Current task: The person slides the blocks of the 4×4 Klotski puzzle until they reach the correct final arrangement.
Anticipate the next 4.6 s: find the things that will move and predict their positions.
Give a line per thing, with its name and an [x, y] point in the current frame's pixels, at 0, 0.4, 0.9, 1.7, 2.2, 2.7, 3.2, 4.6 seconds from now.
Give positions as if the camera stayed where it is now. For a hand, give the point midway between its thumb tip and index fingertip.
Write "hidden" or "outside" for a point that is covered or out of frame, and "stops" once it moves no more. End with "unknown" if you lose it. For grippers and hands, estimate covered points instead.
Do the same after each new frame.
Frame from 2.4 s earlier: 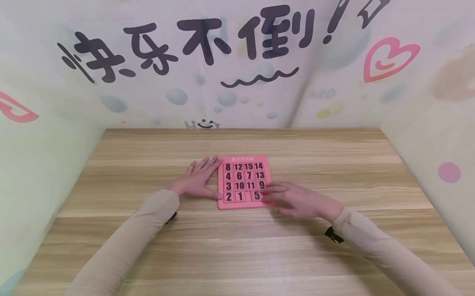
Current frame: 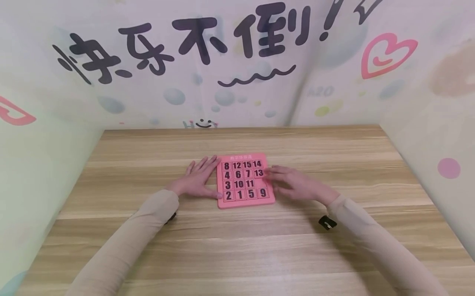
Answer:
pink number 13 tile: [258, 173] [259, 174] [260, 184] stops
pink number 14 tile: [257, 164] [257, 164] [257, 164] [257, 164] [259, 174] [259, 174] [259, 174] hidden
right hand: [268, 183] [265, 181] [267, 190] [261, 172] [263, 181] [257, 175] [248, 173] [236, 169]

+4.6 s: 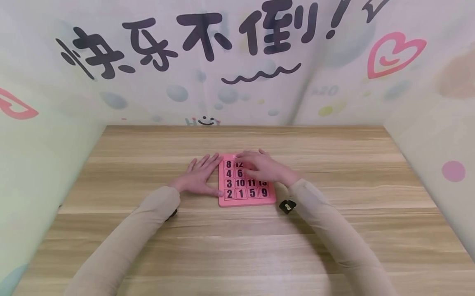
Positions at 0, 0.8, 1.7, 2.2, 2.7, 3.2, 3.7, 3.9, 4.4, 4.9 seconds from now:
pink number 12 tile: [239, 164] hidden hidden hidden hidden [249, 164] stops
pink number 8 tile: [229, 164] [229, 164] [229, 164] [229, 164] [239, 164] stops
right hand: [238, 167] [246, 169] [230, 172] [227, 172] [236, 171] [235, 181] [232, 179] [232, 175] [232, 186] [235, 189]

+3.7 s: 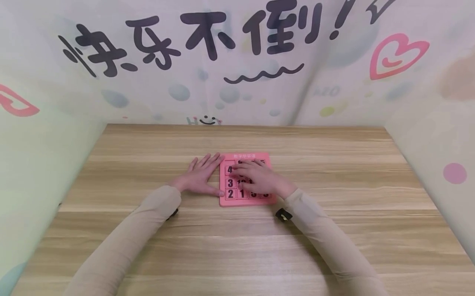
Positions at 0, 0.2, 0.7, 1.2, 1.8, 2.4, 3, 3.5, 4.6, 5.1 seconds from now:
pink number 3 tile: [230, 183] [230, 183] [230, 183] [230, 183] [230, 175] stops
pink number 2 tile: [231, 194] [231, 194] [231, 194] [231, 194] [231, 194] [231, 194] [231, 185] stops
pink number 1 tile: [242, 193] [242, 193] [242, 193] [242, 193] [242, 193] [242, 193] [242, 193] [242, 194] [231, 194] [231, 194]
right hand: [233, 179] [233, 175] [233, 185] [236, 189] [235, 186] [236, 198] [236, 197] [241, 199] [242, 205] [261, 202]

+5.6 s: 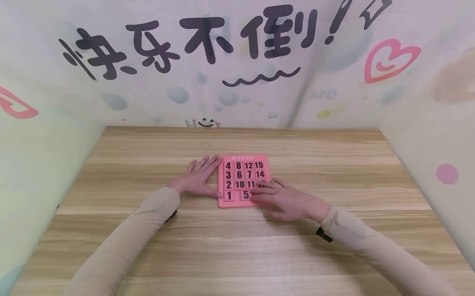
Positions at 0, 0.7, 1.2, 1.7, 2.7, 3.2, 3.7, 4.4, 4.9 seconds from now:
pink number 9 tile: hidden hidden [263, 195] [252, 195] stops
pink number 13 tile: [261, 183] [261, 183] [261, 183] [261, 183] [263, 194] stops
pink number 14 tile: [260, 174] [260, 174] [260, 174] [260, 174] [260, 174] [260, 174] [262, 184] stops
right hand: [256, 206] [262, 205] [272, 204] [261, 206] [269, 203] [262, 181] [264, 192] [260, 171] [262, 180]

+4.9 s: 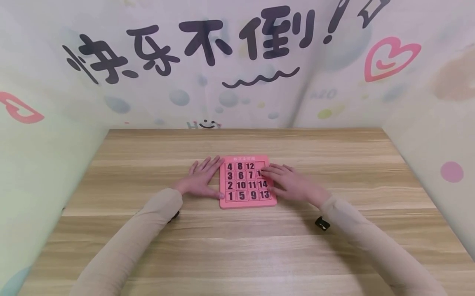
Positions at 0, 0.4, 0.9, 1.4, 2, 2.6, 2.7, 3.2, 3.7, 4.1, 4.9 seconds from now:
pink number 12 tile: [250, 166] [250, 166] [251, 166] [260, 165] hidden hidden hidden hidden hidden hidden hidden
pink number 8 tile: [240, 166] [240, 166] [240, 166] [240, 166] [240, 166] [250, 165] [250, 166] hidden hidden hidden hidden
pink number 4 tile: [229, 166] [229, 166] [229, 166] [229, 166] [229, 166] [229, 166] [229, 166] [229, 167] [235, 166] [240, 166] [239, 166]
right hand: [264, 180] [259, 176] [250, 173] [263, 172] [243, 172] [249, 174] [251, 175] [236, 174] [233, 175] [239, 179] [233, 178]

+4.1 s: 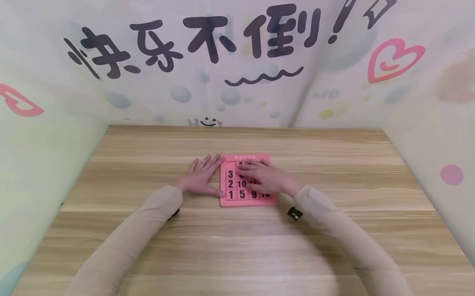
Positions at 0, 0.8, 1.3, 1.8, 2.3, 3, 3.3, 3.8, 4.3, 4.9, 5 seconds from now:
pink number 5 tile: [242, 195] [242, 195] [242, 195] [242, 195] [242, 195] [242, 195] [242, 195] [242, 195] [232, 195] stops
pink number 2 tile: [230, 184] [230, 184] [230, 184] [230, 184] [230, 175] stops
pink number 1 tile: [231, 195] [231, 195] [231, 195] [231, 195] [231, 195] [231, 193] [231, 185] stops
right hand: [239, 178] [233, 176] [235, 182] [236, 194] [235, 185] [236, 202] [234, 196] [248, 205] [242, 206] [261, 202] [262, 203]

